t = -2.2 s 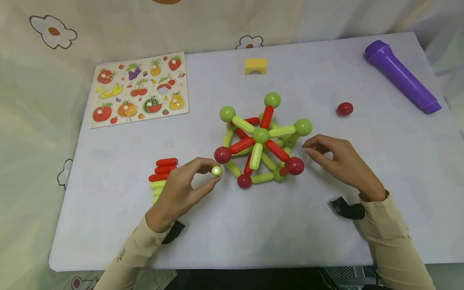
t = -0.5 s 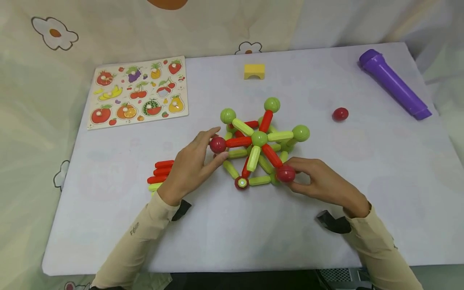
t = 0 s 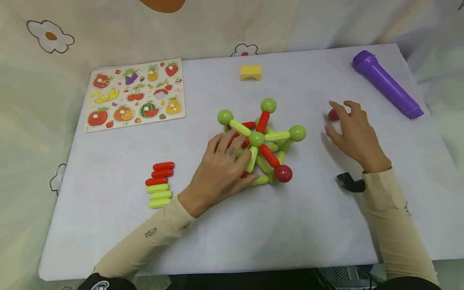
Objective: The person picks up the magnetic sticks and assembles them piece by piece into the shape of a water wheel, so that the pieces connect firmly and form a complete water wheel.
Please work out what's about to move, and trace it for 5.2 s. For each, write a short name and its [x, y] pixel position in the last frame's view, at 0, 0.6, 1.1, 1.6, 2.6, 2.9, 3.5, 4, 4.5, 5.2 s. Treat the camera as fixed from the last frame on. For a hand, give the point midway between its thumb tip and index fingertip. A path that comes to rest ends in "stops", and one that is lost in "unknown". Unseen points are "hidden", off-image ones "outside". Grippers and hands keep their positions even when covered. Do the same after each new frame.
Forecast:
red magnetic ball: [334, 115] [294, 142] [239, 185] [239, 180] [240, 177] [240, 177] [240, 177] [232, 174] [219, 170] [214, 171]
red magnetic stick: [163, 166] [163, 166] [163, 166] [163, 166] [163, 166] [163, 166] [163, 166] [163, 166] [164, 165] [189, 131]
left hand: [254, 166] [243, 162] [231, 161] [238, 184] [242, 180] [232, 179] [182, 171] [231, 183] [168, 158] [193, 133]
right hand: [331, 118] [295, 139] [241, 187] [248, 168] [250, 166] [270, 148] [288, 149] [285, 153] [283, 170] [302, 142]

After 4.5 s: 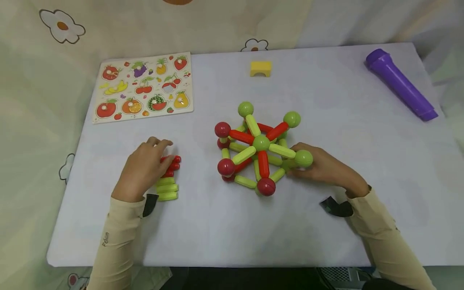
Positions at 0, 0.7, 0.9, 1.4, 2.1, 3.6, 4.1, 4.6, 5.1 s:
red magnetic stick: [171, 160] [198, 126] [218, 110] [233, 110] [238, 118] [236, 120] [236, 120] [234, 120] [232, 121]
red magnetic stick: [172, 167] [172, 167] [172, 167] hidden hidden [204, 110] [265, 96] [274, 112] [267, 113]
left hand: [175, 153] [201, 128] [222, 109] [237, 108] [242, 115] [201, 110] [268, 100] [278, 115] [269, 113]
right hand: [290, 169] [312, 141] [304, 113] [244, 112] [251, 110] [290, 123] [291, 122] [291, 123] [285, 115]

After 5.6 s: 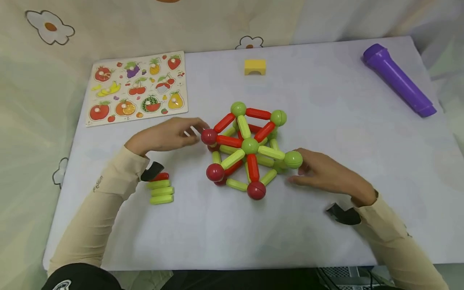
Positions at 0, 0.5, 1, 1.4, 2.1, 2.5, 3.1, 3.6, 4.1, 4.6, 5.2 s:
red and green magnetic wheel: [250, 152] [251, 149] [244, 136] stops
red magnetic ball: [215, 172] [250, 187] [278, 152] stops
red magnetic stick: [224, 122] [214, 146] [225, 159] stops
red magnetic stick: [258, 114] [230, 115] [207, 129] stops
red magnetic stick: [160, 176] [160, 176] [160, 176] [158, 176] [165, 139] [217, 91] [228, 99] [225, 102] [225, 102] [225, 102] hidden
green magnetic stick: [159, 184] [159, 184] [159, 184] [159, 184] [159, 184] [159, 184] [159, 184] [159, 184] [161, 177] [168, 137] [257, 90]
left hand: [206, 135] [212, 174] [229, 184] [171, 177] [170, 141] [221, 90] [232, 100] [224, 94] [162, 176] [167, 142] [254, 93]
right hand: [289, 169] [283, 138] [262, 105] [295, 111] [293, 111] [266, 86] [244, 90] [245, 91] [278, 93] [286, 106] [287, 104]

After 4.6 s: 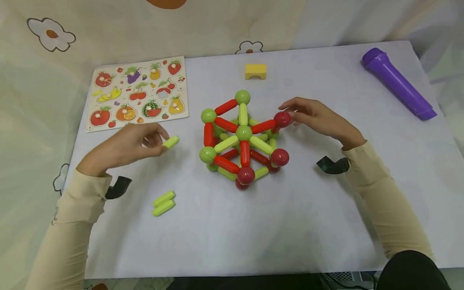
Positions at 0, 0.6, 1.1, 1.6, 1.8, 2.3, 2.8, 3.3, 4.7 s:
red magnetic stick: [227, 164] [227, 164] [227, 164] [228, 170] [230, 175] [233, 179] stops
red magnetic stick: [209, 135] [209, 135] [209, 135] [207, 141] [207, 148] [209, 153] stops
red magnetic stick: [225, 106] hidden hidden hidden [215, 122] [216, 126] [219, 121] stops
green magnetic stick: [170, 143] [258, 96] [261, 106] [257, 105] [254, 107] [254, 113] stops
green magnetic stick: [164, 198] [164, 198] [164, 198] [164, 198] [164, 198] [164, 198] [164, 198] [167, 189] [279, 127]
left hand: [168, 147] [255, 98] [262, 108] [257, 106] [254, 110] [255, 113] [174, 148] [166, 192] [235, 117]
right hand: [287, 110] [287, 108] [283, 115] [280, 111] [278, 112] [277, 113] [299, 113] [302, 117] [282, 127]

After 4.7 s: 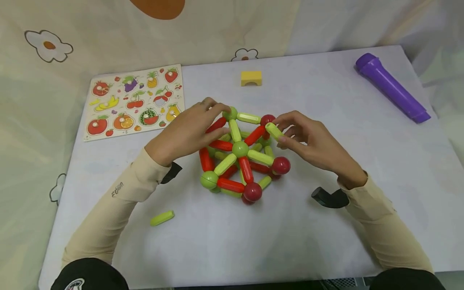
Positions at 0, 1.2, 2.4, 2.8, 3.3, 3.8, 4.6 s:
red magnetic ball: [281, 165] [281, 165] [281, 159] [281, 159] [283, 159] [275, 144] [272, 138]
red magnetic stick: [206, 160] [206, 169] [205, 170] [206, 169] [206, 169] [207, 173] [203, 170]
red magnetic stick: [217, 126] [212, 133] [212, 133] [210, 135] [211, 134] [202, 134] [199, 135]
green magnetic stick: [249, 118] [242, 122] [242, 122] [242, 121] [242, 122] [229, 116] [226, 114]
green magnetic stick: [275, 132] [271, 141] [271, 140] [271, 140] [272, 140] [261, 128] [258, 125]
green magnetic stick: [162, 217] [162, 217] [162, 217] [162, 217] [164, 212] [198, 164] [271, 155]
left hand: [232, 123] [210, 140] [208, 139] [174, 171] [163, 218] [205, 173] [263, 169]
right hand: [278, 133] [281, 154] [279, 159] [288, 147] [281, 173] [273, 161] [276, 153]

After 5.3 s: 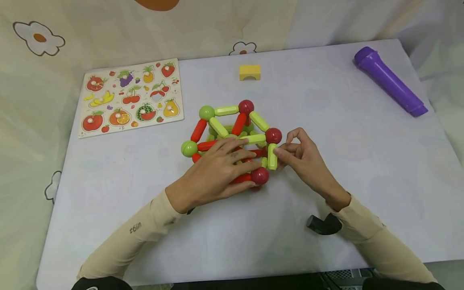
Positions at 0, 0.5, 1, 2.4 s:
left hand: [259, 177] [261, 175] [261, 173] [177, 153]

